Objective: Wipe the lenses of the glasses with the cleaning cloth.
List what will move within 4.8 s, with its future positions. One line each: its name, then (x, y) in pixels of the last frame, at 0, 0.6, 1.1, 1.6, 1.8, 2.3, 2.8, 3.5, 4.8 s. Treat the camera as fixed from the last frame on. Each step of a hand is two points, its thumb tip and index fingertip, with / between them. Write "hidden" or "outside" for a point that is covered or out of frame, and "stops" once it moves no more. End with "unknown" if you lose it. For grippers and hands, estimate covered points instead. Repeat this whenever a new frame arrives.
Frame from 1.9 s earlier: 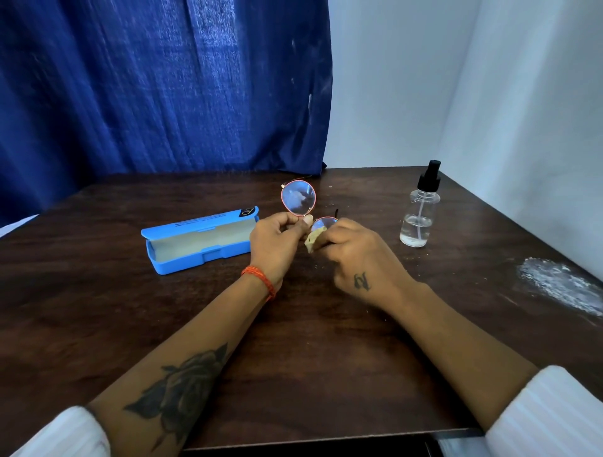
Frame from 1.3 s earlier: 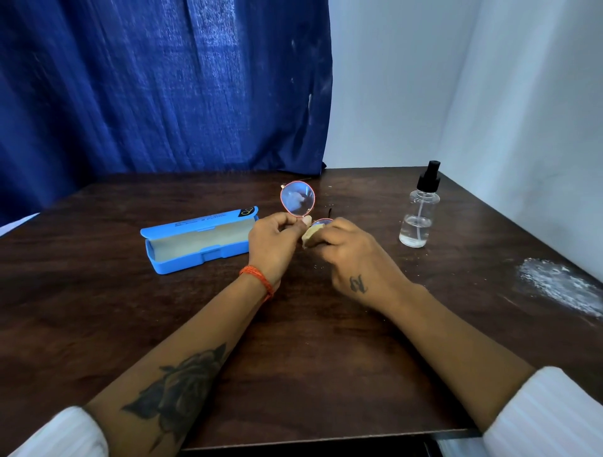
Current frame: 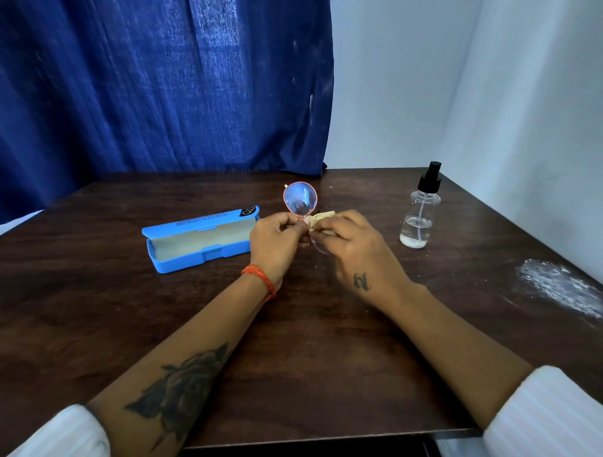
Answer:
red metal-rimmed glasses: (310, 220) (311, 220) (320, 228) (321, 228) stops
yellow cleaning cloth: (321, 220) (336, 231) (308, 200) (332, 194) (312, 200) (334, 193) (330, 206) (329, 197) (320, 196)
left hand: (306, 219)/(313, 224) (308, 218)/(309, 223) (321, 223)/(323, 230) (321, 224)/(324, 232) (322, 225)/(327, 228) (324, 225)/(326, 233) (322, 226)/(328, 226) (324, 230)/(330, 231) (324, 230)/(330, 231)
right hand: (334, 247)/(317, 235) (362, 252)/(337, 249) (334, 209)/(316, 190) (357, 205)/(339, 193) (333, 207)/(317, 198) (360, 206)/(342, 191) (356, 215)/(336, 205) (351, 208)/(335, 191) (349, 203)/(327, 197)

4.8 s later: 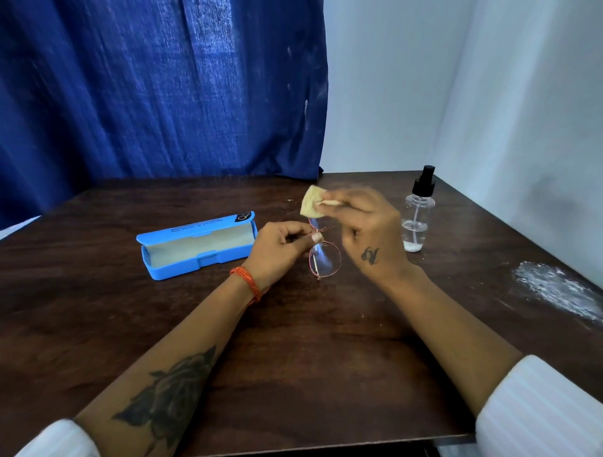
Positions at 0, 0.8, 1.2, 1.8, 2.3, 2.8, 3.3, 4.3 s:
red metal-rimmed glasses: (319, 236) (308, 219) (304, 213) (295, 201) (295, 207) (317, 222) (318, 222) (305, 223)
yellow cleaning cloth: (315, 202) (317, 229) (328, 241) (306, 234) (329, 254) (330, 188) (337, 183) (338, 195)
left hand: (319, 235)/(325, 235) (309, 225)/(316, 216) (300, 213)/(304, 205) (295, 205)/(299, 200) (294, 207)/(300, 204) (314, 220)/(320, 223) (313, 220)/(316, 219) (299, 218)/(306, 216)
right hand: (343, 208)/(321, 202) (322, 234)/(317, 217) (324, 238)/(324, 238) (304, 245)/(295, 240) (331, 248)/(326, 257) (345, 189)/(334, 167) (354, 188)/(348, 165) (351, 202)/(342, 182)

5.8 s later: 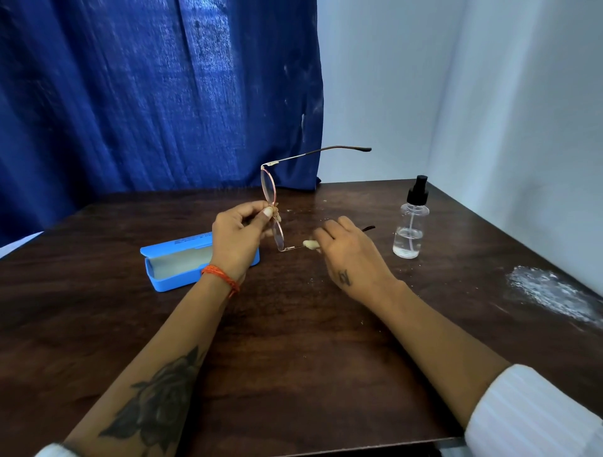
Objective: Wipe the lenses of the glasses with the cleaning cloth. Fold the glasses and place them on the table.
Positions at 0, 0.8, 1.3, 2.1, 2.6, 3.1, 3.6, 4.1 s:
red metal-rimmed glasses: (275, 207) (266, 208) (280, 221) (312, 229) (328, 242) (327, 234) (331, 237) (332, 253)
yellow cleaning cloth: (312, 245) (333, 285) stops
left hand: (267, 208)/(274, 200) (265, 210)/(269, 206) (278, 216)/(282, 217) (270, 209)/(281, 205) (296, 233)/(304, 219) (292, 235)/(297, 231) (296, 250)/(306, 247) (302, 252)/(314, 249)
right hand: (328, 250)/(320, 241) (334, 286)/(316, 281) (325, 227)/(329, 231) (350, 213)/(355, 198) (350, 233)/(342, 228) (374, 210)/(353, 218) (363, 249)/(360, 247) (380, 294)/(376, 286)

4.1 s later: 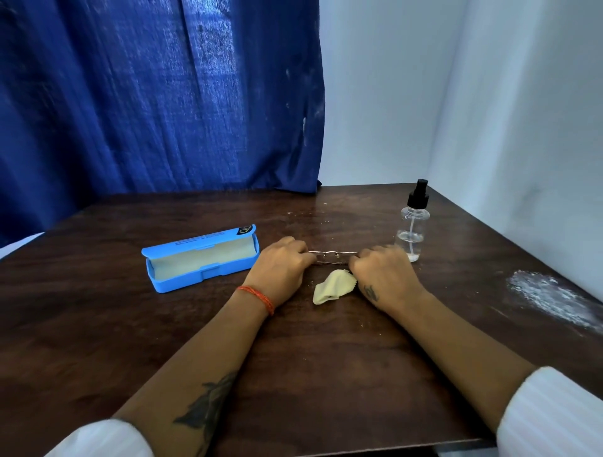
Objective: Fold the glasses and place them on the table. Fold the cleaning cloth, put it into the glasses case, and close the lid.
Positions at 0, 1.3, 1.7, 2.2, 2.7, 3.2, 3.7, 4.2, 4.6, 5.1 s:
yellow cleaning cloth: (334, 286) (330, 275) (328, 275) (341, 264) (331, 282) (333, 276) (328, 270) (319, 277) (311, 296) (327, 317)
left hand: (302, 255)/(314, 252) (332, 275)/(336, 262) (323, 247)/(340, 266) (329, 266)/(331, 260) (317, 251)/(325, 247) (327, 270)/(326, 259) (324, 269)/(326, 264) (265, 309)/(267, 291) (266, 302)/(258, 295) (283, 297)/(286, 289)
right hand: (380, 298)/(376, 289) (347, 254)/(342, 250) (340, 260)/(343, 265) (353, 257)/(347, 264) (360, 234)/(355, 241) (335, 239)/(331, 243) (321, 233)/(319, 238) (361, 240)/(373, 240) (361, 287)/(361, 276) (376, 285)/(364, 280)

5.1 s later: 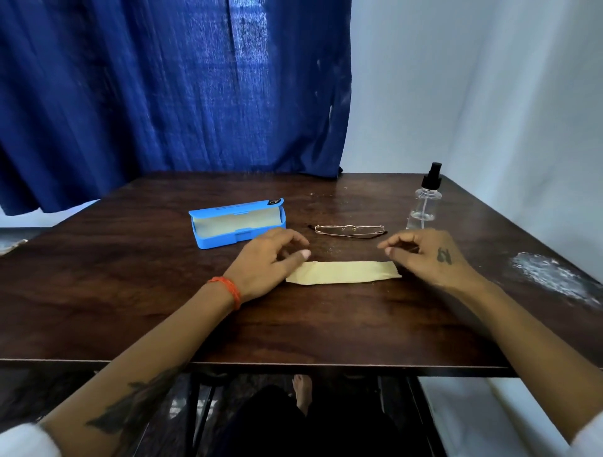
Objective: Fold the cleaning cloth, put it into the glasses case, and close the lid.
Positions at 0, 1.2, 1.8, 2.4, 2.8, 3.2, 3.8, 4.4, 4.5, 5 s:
yellow cleaning cloth: (343, 272) (294, 238) (249, 220) (239, 220) (238, 219) (241, 220) (237, 224) stops
left hand: (307, 253)/(309, 248) (254, 238)/(251, 235) (213, 221)/(209, 217) (210, 223)/(201, 218) (211, 225)/(202, 218) (222, 216)/(212, 194) (208, 192)/(200, 199) (210, 197)/(203, 196) (211, 197)/(204, 197) (215, 197)/(208, 198)
right hand: (387, 250)/(377, 245) (327, 232)/(329, 224) (282, 211)/(283, 206) (270, 210)/(278, 209) (212, 241)/(215, 222) (207, 250)/(212, 225) (208, 258)/(213, 227) (315, 248)/(311, 227) (345, 246)/(341, 232) (354, 234)/(354, 231)

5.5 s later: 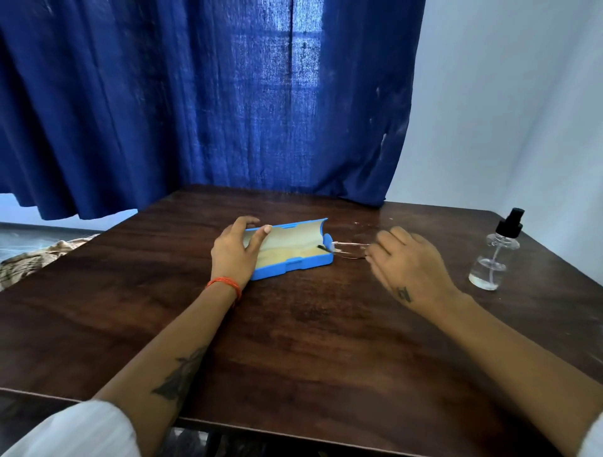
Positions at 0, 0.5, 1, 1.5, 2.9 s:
red metal-rimmed glasses: (363, 251) (283, 249) (285, 253) hidden hidden
blue glasses case: (285, 249) (282, 248) (284, 249) (283, 254) (332, 263)
left hand: (266, 225)/(258, 222) (265, 223)/(257, 222) (269, 228)/(265, 227) (268, 243)/(272, 235) (320, 285)/(313, 246)
right hand: (376, 260)/(378, 256) (298, 253)/(294, 249) (313, 246)/(301, 232) (302, 255)/(299, 229) (370, 268)/(378, 244)

